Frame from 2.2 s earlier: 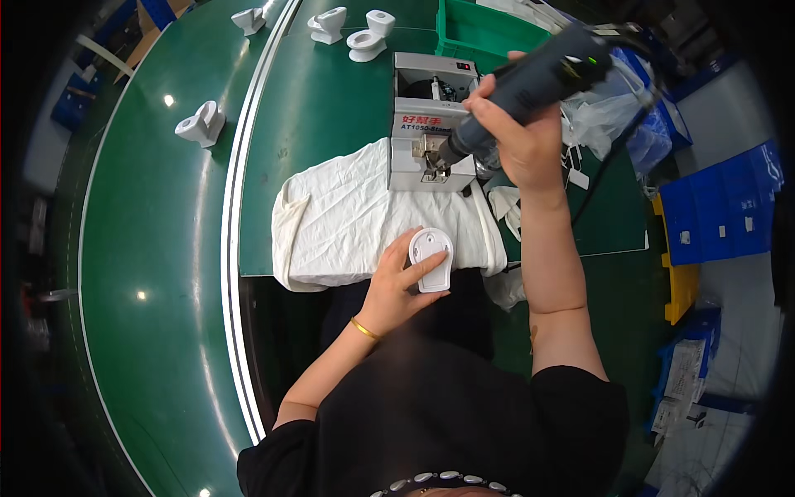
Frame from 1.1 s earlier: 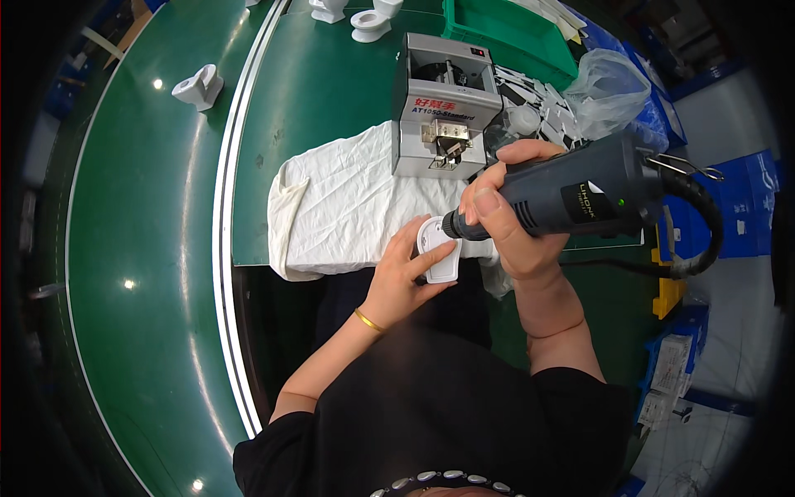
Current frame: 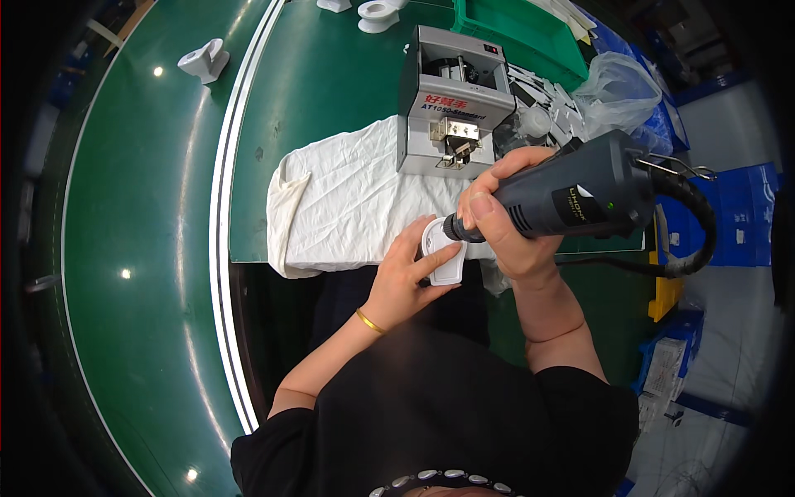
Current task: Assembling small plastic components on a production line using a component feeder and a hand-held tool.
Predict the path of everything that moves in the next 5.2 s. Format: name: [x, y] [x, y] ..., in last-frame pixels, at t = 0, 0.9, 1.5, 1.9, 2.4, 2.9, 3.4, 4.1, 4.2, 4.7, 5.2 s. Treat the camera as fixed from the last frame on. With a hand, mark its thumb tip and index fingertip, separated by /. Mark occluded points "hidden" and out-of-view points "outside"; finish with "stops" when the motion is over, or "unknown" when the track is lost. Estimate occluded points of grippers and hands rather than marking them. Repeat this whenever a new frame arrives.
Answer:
dark electric screwdriver: [553, 195] [615, 201] [600, 175] [621, 190] [609, 190] [598, 189] stops
white miniature plastic toilet: [442, 251] [439, 250] [438, 248] [439, 249] [430, 247] [320, 232] [171, 223] [171, 187] stops
white miniature plastic toilet: hidden hidden hidden hidden outside outside outside [239, 495] [237, 493] [349, 304] [485, 255]
left hand: [447, 284]/[460, 247] [438, 282]/[458, 269] [433, 280]/[459, 263] [429, 282]/[458, 262] [410, 276]/[448, 263] [298, 260]/[288, 234] [193, 230]/[173, 242] [214, 460]/[204, 468] [212, 453]/[203, 463] [327, 283]/[295, 239] [487, 295]/[488, 216]
right hand: [474, 199]/[498, 163] [593, 174]/[592, 176] [560, 150]/[561, 151] [587, 162]/[589, 162] [577, 168]/[575, 161] [588, 162]/[599, 160] [601, 159]/[600, 159] [600, 146]/[598, 146] [601, 147]/[598, 147] [603, 174]/[606, 168] [507, 285]/[499, 234]

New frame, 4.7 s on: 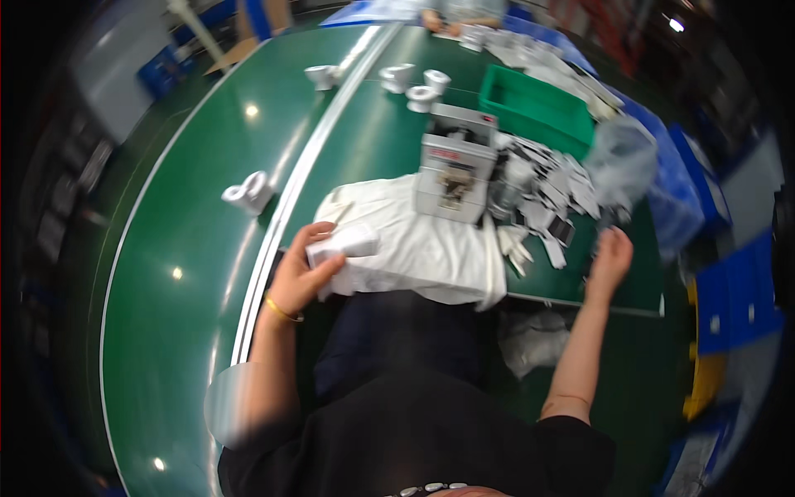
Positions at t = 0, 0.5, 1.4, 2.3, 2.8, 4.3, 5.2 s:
dark electric screwdriver: [602, 236] [602, 236] [602, 236] [602, 236] [602, 236] [615, 250] [530, 135]
white miniature plastic toilet: [344, 245] [478, 285] [447, 270] [449, 274] [453, 274] [447, 273] [455, 289]
small white battery cover: hidden hidden [557, 252] [446, 258] [447, 261] [447, 271] [450, 283]
left hand: [343, 261]/[333, 229] [470, 311]/[478, 243] [450, 287]/[430, 249] [457, 291]/[444, 237] [454, 280]/[445, 232] [447, 303]/[435, 232] [448, 308]/[460, 270]
right hand: [609, 232]/[613, 228] [487, 302]/[492, 267] [548, 254]/[563, 243] [453, 257]/[460, 237] [456, 254]/[462, 239] [609, 247]/[631, 249] [480, 140]/[504, 105]

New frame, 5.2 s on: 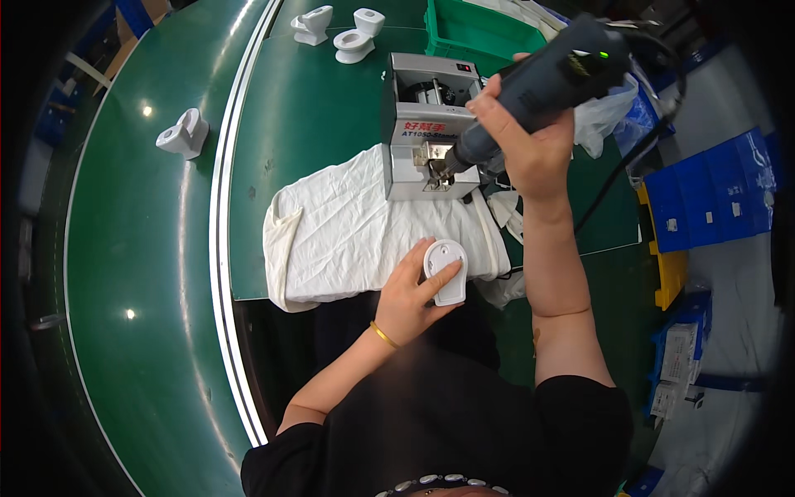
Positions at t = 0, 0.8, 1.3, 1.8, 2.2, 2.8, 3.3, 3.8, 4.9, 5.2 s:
dark electric screwdriver: [537, 93] [528, 121] [554, 214] [537, 199] [542, 188] [591, 188] [557, 173] [558, 183] [573, 190] [573, 190]
white miniature plastic toilet: [445, 271] [447, 272] [445, 271] [446, 269] [447, 268] [456, 273] [467, 277] [457, 278] [296, 265] [161, 249]
small white battery cover: [447, 277] [451, 279] [450, 282] [450, 280] [450, 279] [439, 277] [435, 278] [431, 274] hidden hidden
right hand: [481, 108]/[513, 57] [482, 121]/[503, 89] [479, 226]/[507, 176] [472, 218]/[493, 176] [470, 211]/[490, 161] [583, 162]/[585, 168] [549, 158]/[549, 155] [553, 163]/[573, 160] [368, 269]/[365, 240] [366, 270]/[363, 249]

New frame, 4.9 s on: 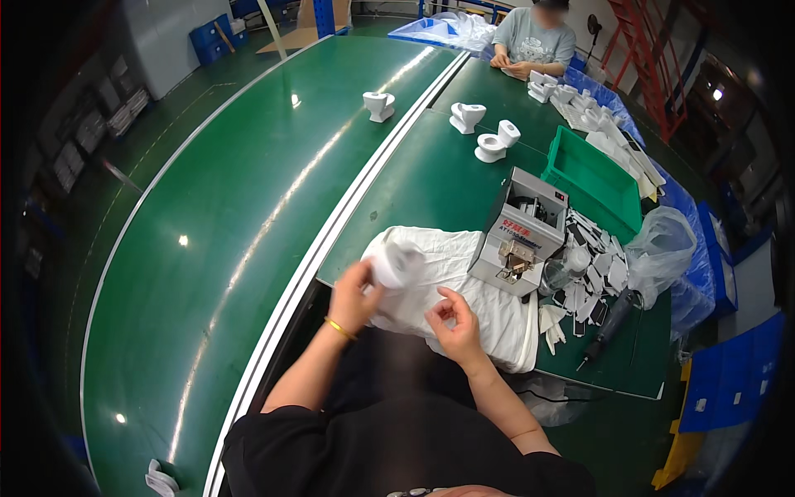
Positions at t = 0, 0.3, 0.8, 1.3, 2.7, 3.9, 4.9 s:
white miniature plastic toilet: [394, 266] [294, 203] [394, 165] stops
white miniature plastic toilet: [160, 478] [160, 478] [160, 478] [160, 478] [160, 478] [550, 338] [483, 325]
left hand: [383, 283]/[378, 261] [296, 219]/[281, 216] [303, 211]/[266, 190] [424, 271]/[418, 248] [190, 303]/[172, 291] [474, 358]/[483, 320] [466, 370]/[477, 300]
right hand: [427, 314]/[436, 293] [425, 314]/[432, 298] [425, 315]/[430, 301] [426, 316]/[430, 303] [433, 311]/[435, 298] [499, 345]/[525, 315] [575, 314]/[585, 315]

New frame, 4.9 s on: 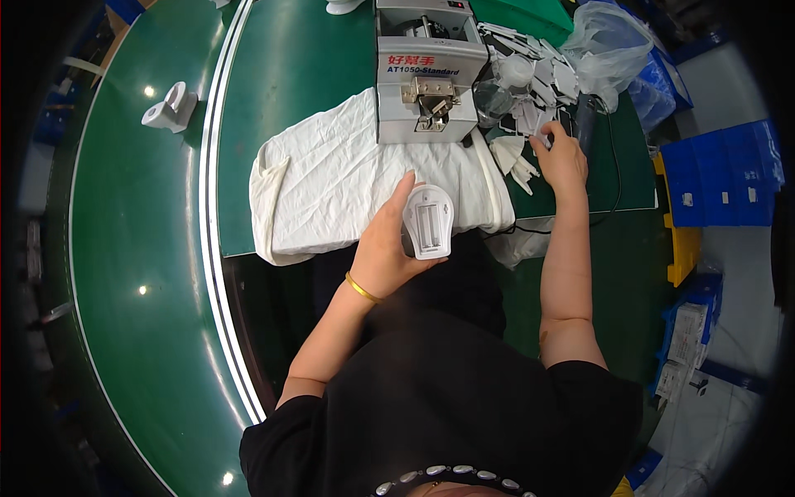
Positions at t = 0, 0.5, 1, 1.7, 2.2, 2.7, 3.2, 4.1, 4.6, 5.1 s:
dark electric screwdriver: [584, 130] [584, 130] [584, 130] [584, 130] [584, 130] [584, 130] [584, 130] [590, 121] [495, 18] [519, 28]
white miniature plastic toilet: [427, 221] [432, 223] [430, 227] [418, 225] [412, 229] [419, 246] [428, 241] [419, 210] [407, 209] [399, 211]
small white battery cover: hidden hidden [554, 135] [465, 194] [431, 230] [436, 252] [434, 245] [429, 227] stops
left hand: [439, 258]/[407, 173] [440, 257]/[409, 176] [439, 255]/[409, 176] [440, 256]/[408, 172] [439, 256]/[407, 174] [436, 264]/[394, 182] [453, 278]/[418, 184] [444, 255]/[410, 182] [448, 254]/[418, 184] [446, 254]/[404, 179]
right hand: [535, 139]/[547, 136] [540, 137]/[552, 130] [555, 128]/[563, 125] [473, 190]/[465, 160] [437, 217]/[431, 188] [442, 236]/[432, 194] [446, 221]/[444, 177] [598, 108]/[599, 75] [467, 32]/outside [463, 15]/[481, 3]

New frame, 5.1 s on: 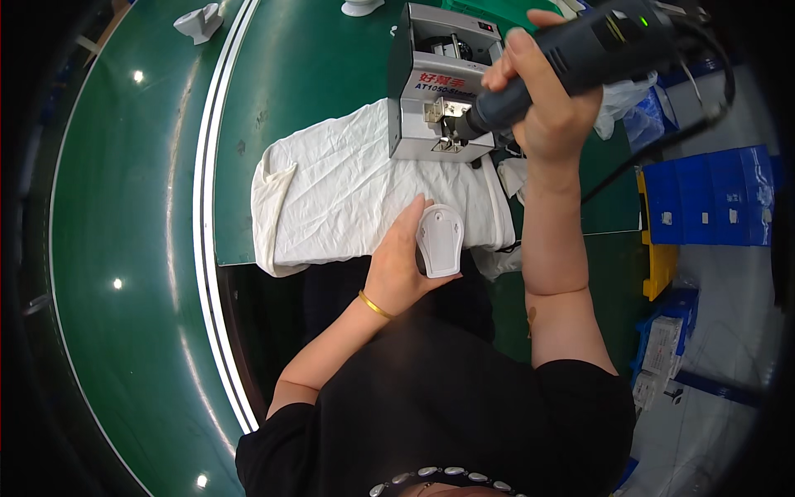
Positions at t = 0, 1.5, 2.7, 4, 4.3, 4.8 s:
dark electric screwdriver: [562, 68] [562, 193] [593, 165] [586, 172] stops
white cloth glove: [512, 178] [512, 178] [512, 178] [481, 261] [458, 273] [435, 243]
right hand: [509, 44]/[523, 32] [498, 187]/[526, 135] [580, 151]/[595, 149] [493, 267]/[473, 263] [473, 286]/[454, 283] [456, 250]/[441, 243]

